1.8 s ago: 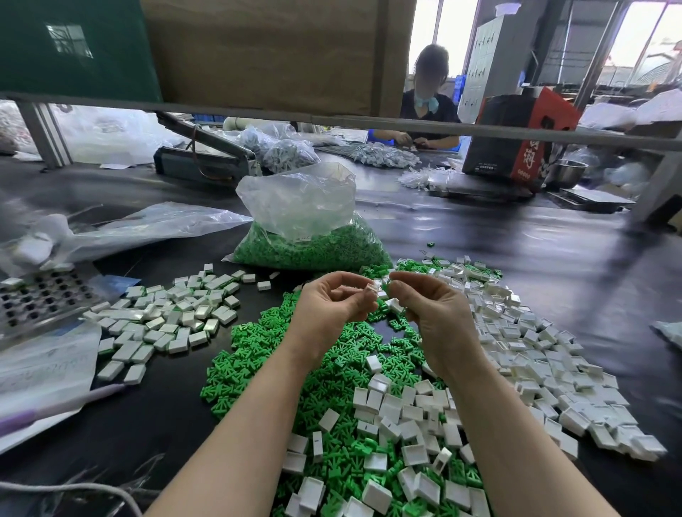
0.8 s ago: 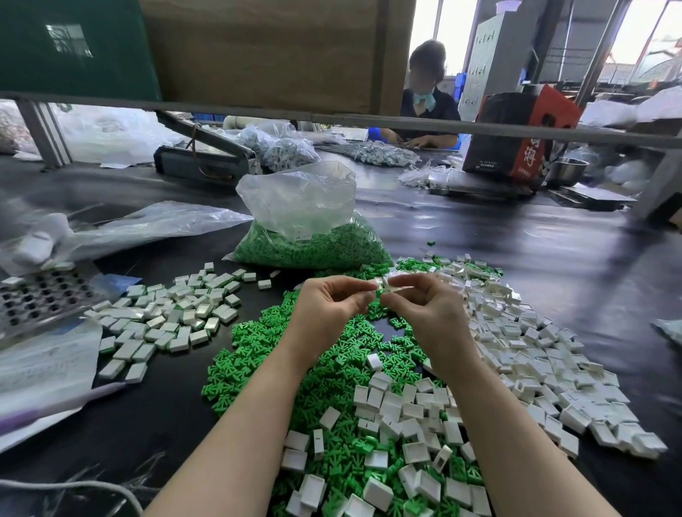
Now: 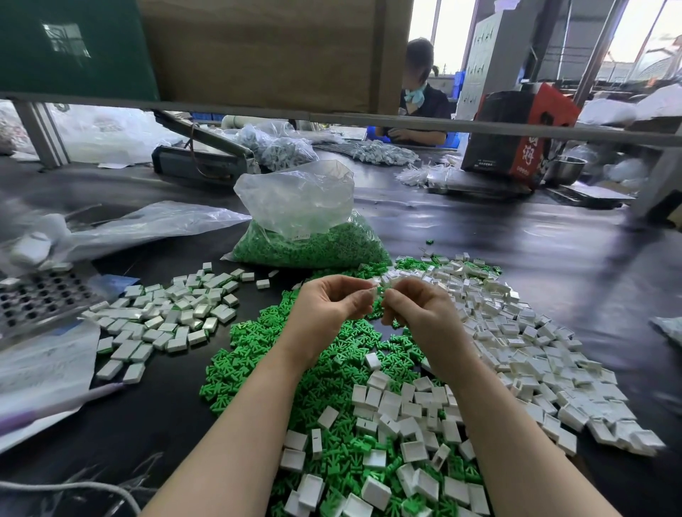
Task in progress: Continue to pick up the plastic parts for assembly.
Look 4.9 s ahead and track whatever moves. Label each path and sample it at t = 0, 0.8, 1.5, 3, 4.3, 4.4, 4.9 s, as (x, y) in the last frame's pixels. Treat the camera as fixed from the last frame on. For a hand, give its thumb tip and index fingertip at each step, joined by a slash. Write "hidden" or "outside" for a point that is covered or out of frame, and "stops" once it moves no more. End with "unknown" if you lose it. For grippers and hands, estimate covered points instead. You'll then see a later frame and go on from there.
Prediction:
white plastic housing: (376, 285) (370, 297) (371, 321) (369, 319) (368, 308) (367, 311) (370, 315)
green plastic clip: (383, 288) (378, 299) hidden hidden (373, 304) stops
left hand: (374, 294)/(375, 289) (370, 300)/(371, 313) (373, 320)/(372, 337) (371, 319)/(369, 336) (368, 307)/(366, 326) (367, 309)/(367, 326) (371, 317)/(370, 334)
right hand: (386, 294)/(385, 306) (379, 301)/(380, 321) (373, 324)/(383, 341) (370, 323)/(377, 340) (372, 309)/(374, 328) (375, 309)/(372, 330) (373, 319)/(380, 341)

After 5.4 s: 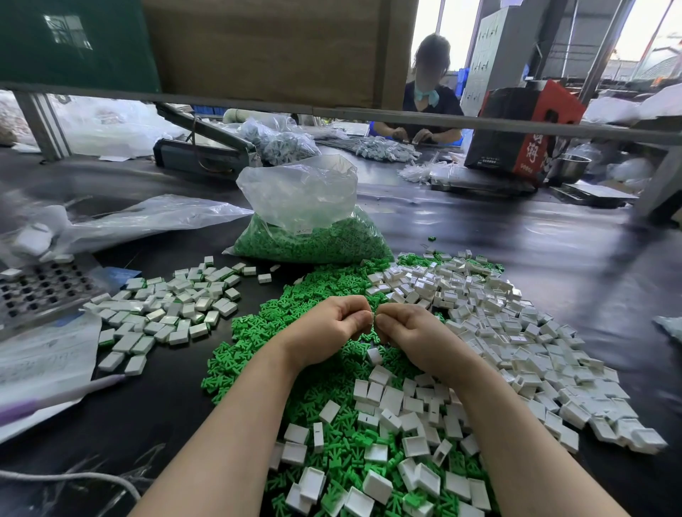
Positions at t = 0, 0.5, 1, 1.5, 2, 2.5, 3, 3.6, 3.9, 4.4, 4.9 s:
white plastic housing: (372, 316) (373, 316) (373, 315) (374, 311) (372, 318) (370, 313) (378, 298) (382, 299) (382, 303) (389, 296) (389, 300)
left hand: (373, 316)/(370, 332) (374, 316)/(372, 332) (373, 314)/(371, 331) (372, 308)/(376, 324) (371, 318)/(370, 334) (370, 314)/(377, 322) (375, 303)/(379, 296) (379, 302)/(387, 295) (381, 301)/(388, 300) (385, 296)/(398, 301) (384, 303)/(398, 308)
right hand: (373, 319)/(384, 339) (374, 319)/(383, 339) (372, 320)/(378, 337) (373, 313)/(379, 333) (372, 321)/(381, 341) (370, 318)/(377, 338) (383, 290)/(363, 324) (388, 290)/(364, 311) (387, 291)/(365, 311) (395, 284)/(376, 304) (387, 294)/(369, 304)

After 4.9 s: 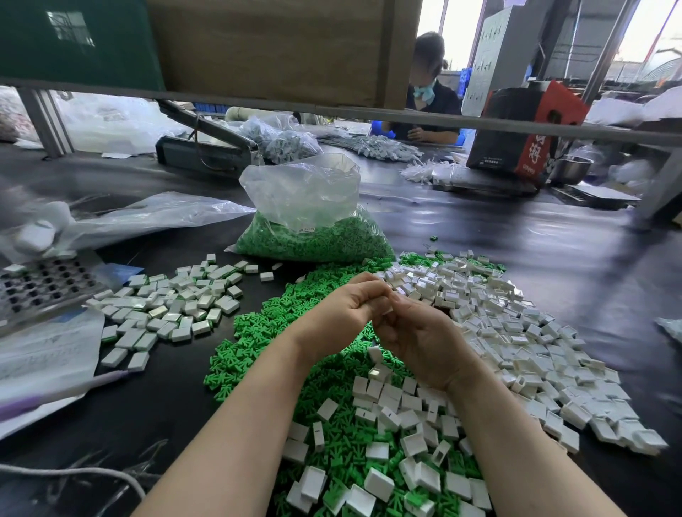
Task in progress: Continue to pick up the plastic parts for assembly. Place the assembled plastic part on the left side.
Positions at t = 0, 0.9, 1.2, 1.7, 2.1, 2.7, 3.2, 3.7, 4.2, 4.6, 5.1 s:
white plastic housing: (375, 354) (375, 354) (375, 354) (375, 354) (375, 354) (375, 354) (375, 354) (375, 354) (375, 309) (380, 289) (369, 282)
green plastic clip: hidden hidden hidden hidden hidden (384, 294) (378, 299) (393, 295) (394, 284) (399, 283) (387, 287)
left hand: (386, 302)/(400, 307) (383, 295)/(397, 297) (332, 276)/(332, 275) (300, 270)/(297, 264) (344, 287)/(347, 283) (381, 307)/(386, 289) (372, 304)/(377, 294) (383, 356)/(397, 343) (379, 317)/(379, 305) (381, 305)/(390, 279) (370, 270)/(378, 280)
right hand: (389, 293)/(372, 303) (390, 285)/(370, 302) (393, 296)/(387, 307) (455, 328)/(450, 312) (444, 315)/(442, 307) (387, 295)/(387, 288) (381, 300)/(374, 294) (395, 293)/(394, 294) (398, 289)/(396, 280) (407, 284)/(402, 276) (396, 286)/(393, 280)

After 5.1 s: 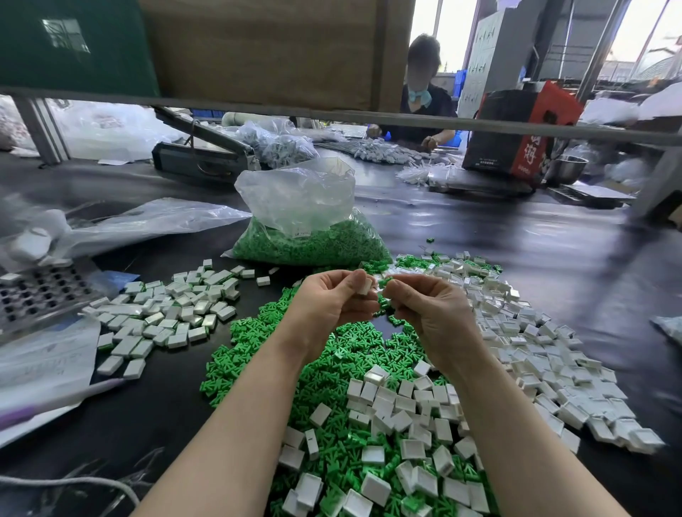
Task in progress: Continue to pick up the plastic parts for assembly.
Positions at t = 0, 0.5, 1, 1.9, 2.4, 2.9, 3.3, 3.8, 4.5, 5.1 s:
white plastic housing: (364, 286) (378, 288) (378, 285) (373, 296) (374, 304) (375, 300) (376, 298) (377, 294) (380, 292) hidden
green plastic clip: (383, 290) (384, 280) (380, 281) (378, 297) (377, 301) (376, 303) (378, 306) hidden hidden hidden
left hand: (365, 273)/(374, 283) (376, 290)/(381, 281) (374, 288)/(375, 283) (371, 297)/(369, 308) (374, 304)/(372, 327) (374, 309)/(375, 328) (379, 314)/(380, 332) (376, 295)/(381, 292) (379, 295)/(389, 302) (381, 299)/(394, 300)
right hand: (391, 289)/(388, 283) (391, 284)/(388, 283) (384, 283)/(384, 287) (382, 296)/(380, 321) (381, 297)/(388, 323) (377, 302)/(381, 328) (381, 315)/(386, 333) (398, 277)/(369, 312) (378, 293)/(362, 311) (377, 291)/(360, 308)

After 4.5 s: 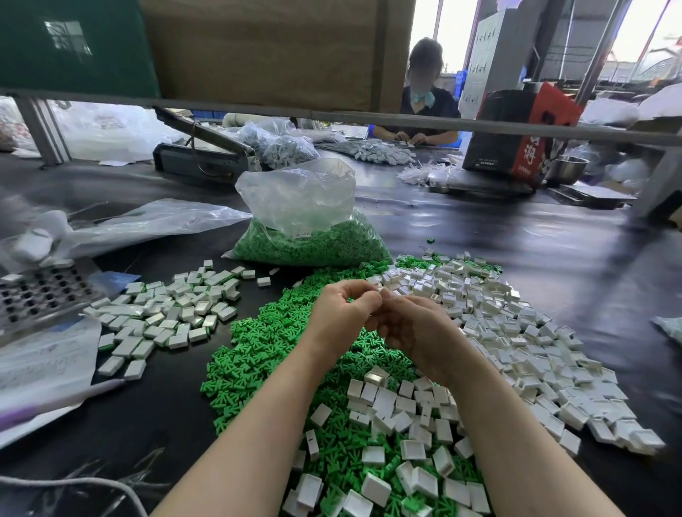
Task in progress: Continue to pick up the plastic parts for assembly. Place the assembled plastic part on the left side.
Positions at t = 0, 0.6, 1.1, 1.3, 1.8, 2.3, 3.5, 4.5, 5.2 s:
left hand: (379, 296)/(389, 303) (381, 300)/(394, 300) (382, 297)/(394, 298) (382, 300)/(393, 298) (378, 299)/(392, 299) (283, 277)/(287, 295) (361, 308)/(363, 308) (368, 292)/(364, 282) (361, 280)/(359, 279)
right hand: (379, 294)/(362, 312) (378, 292)/(360, 308) (376, 294)/(364, 304) (377, 297)/(365, 307) (376, 293)/(365, 304) (396, 295)/(394, 304) (433, 307)/(434, 303) (367, 322)/(369, 305) (360, 341)/(353, 330)

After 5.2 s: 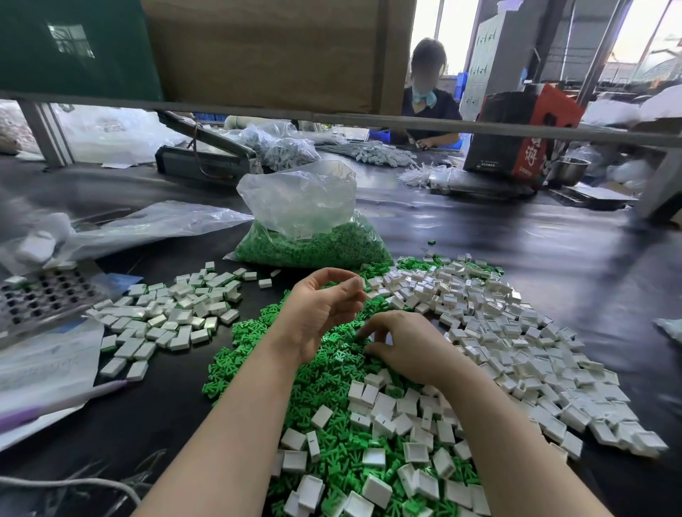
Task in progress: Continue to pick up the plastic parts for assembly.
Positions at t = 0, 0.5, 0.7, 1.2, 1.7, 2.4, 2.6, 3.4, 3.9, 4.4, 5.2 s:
white plastic housing: (362, 286) (358, 286) (354, 285) (366, 284) (374, 288) (370, 308) (369, 316) (370, 322) (372, 308) (368, 309) (371, 326)
green plastic clip: hidden hidden hidden (384, 285) (379, 288) (375, 305) (374, 312) (378, 309) (380, 307) (376, 307) hidden
left hand: (362, 281)/(360, 280) (364, 287)/(355, 287) (352, 282)/(357, 284) (361, 285)/(369, 285) (369, 287)/(377, 289) (369, 306)/(369, 323) (370, 311)/(368, 326) (370, 322)/(370, 335) (371, 305)/(372, 315) (369, 308)/(366, 323) (371, 323)/(368, 341)
right hand: (361, 342)/(354, 331) (360, 346)/(360, 336) (364, 340)/(369, 337) (385, 288)/(387, 280) (380, 289)/(382, 283) (376, 309)/(382, 329) (374, 315)/(381, 336) (372, 327)/(384, 346) (384, 303)/(386, 326) (378, 312)/(382, 329) (371, 328)/(377, 350)

